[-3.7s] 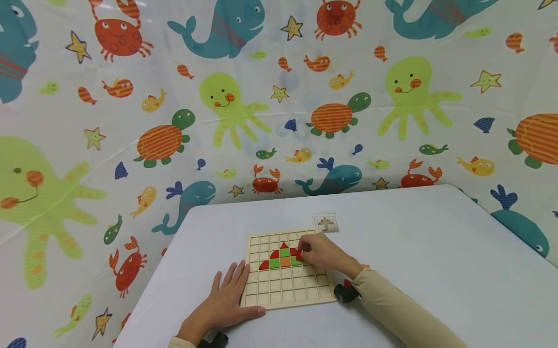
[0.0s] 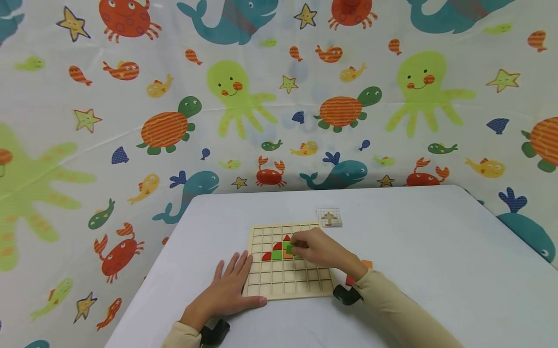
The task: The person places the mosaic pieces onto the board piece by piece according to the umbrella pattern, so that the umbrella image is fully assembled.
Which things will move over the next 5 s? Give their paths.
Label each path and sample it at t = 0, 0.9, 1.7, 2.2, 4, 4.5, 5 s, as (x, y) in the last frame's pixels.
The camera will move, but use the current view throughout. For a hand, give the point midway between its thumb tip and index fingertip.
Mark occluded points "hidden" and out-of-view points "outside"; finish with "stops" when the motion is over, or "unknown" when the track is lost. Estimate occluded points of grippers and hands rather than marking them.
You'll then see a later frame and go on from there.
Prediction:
green square tile: (295, 247) (284, 259) (292, 265) stops
right hand: (286, 253) (280, 261) (286, 263) (284, 265) (349, 258) (378, 265) (368, 273)

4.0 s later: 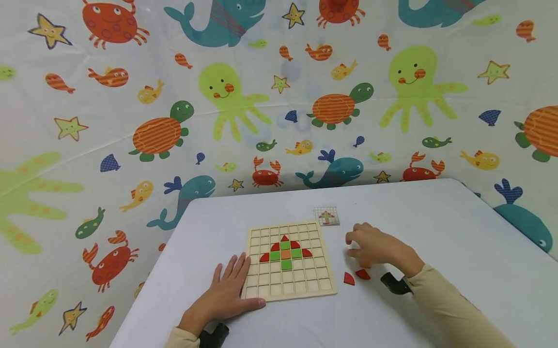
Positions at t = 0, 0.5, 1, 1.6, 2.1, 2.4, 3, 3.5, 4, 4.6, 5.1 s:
orange square tile: (364, 265) (364, 265) (362, 264) (351, 257) (345, 252) (339, 242) (322, 235) (300, 244) (288, 264) (287, 275) (288, 277)
right hand: (343, 255) (372, 262) (362, 269) (347, 261) (340, 250) (336, 242) (318, 234) (296, 243) (285, 264) (283, 274) (283, 276)

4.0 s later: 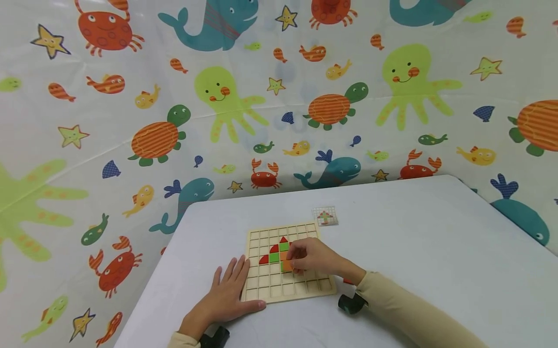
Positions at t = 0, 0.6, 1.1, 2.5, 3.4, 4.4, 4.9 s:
orange square tile: (287, 265) (286, 276) stops
right hand: (284, 265) (282, 275) (282, 276) (290, 268) (352, 275) (352, 278) (350, 266)

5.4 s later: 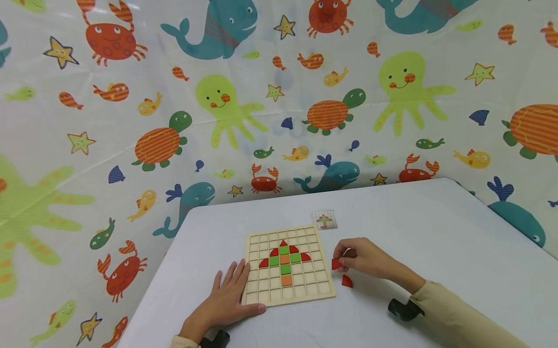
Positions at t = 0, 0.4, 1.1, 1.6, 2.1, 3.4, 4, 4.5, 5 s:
red quarter-circle tile: (337, 264) (320, 267) (294, 282) (286, 292) stops
red quarter-circle tile: (347, 281) (347, 281) hidden hidden hidden (345, 280) (339, 280) (330, 269) (307, 269)
right hand: (332, 263) (317, 267) (291, 281) (283, 290) (286, 288) (340, 285) (336, 285) (327, 273) (301, 268)

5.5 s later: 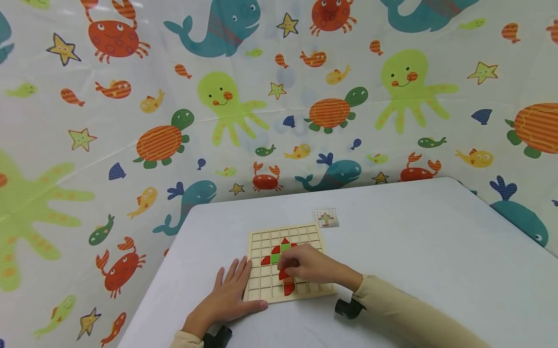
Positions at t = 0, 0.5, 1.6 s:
red quarter-circle tile: (283, 275) (276, 281) (278, 289)
right hand: (277, 273) (268, 280) (271, 285)

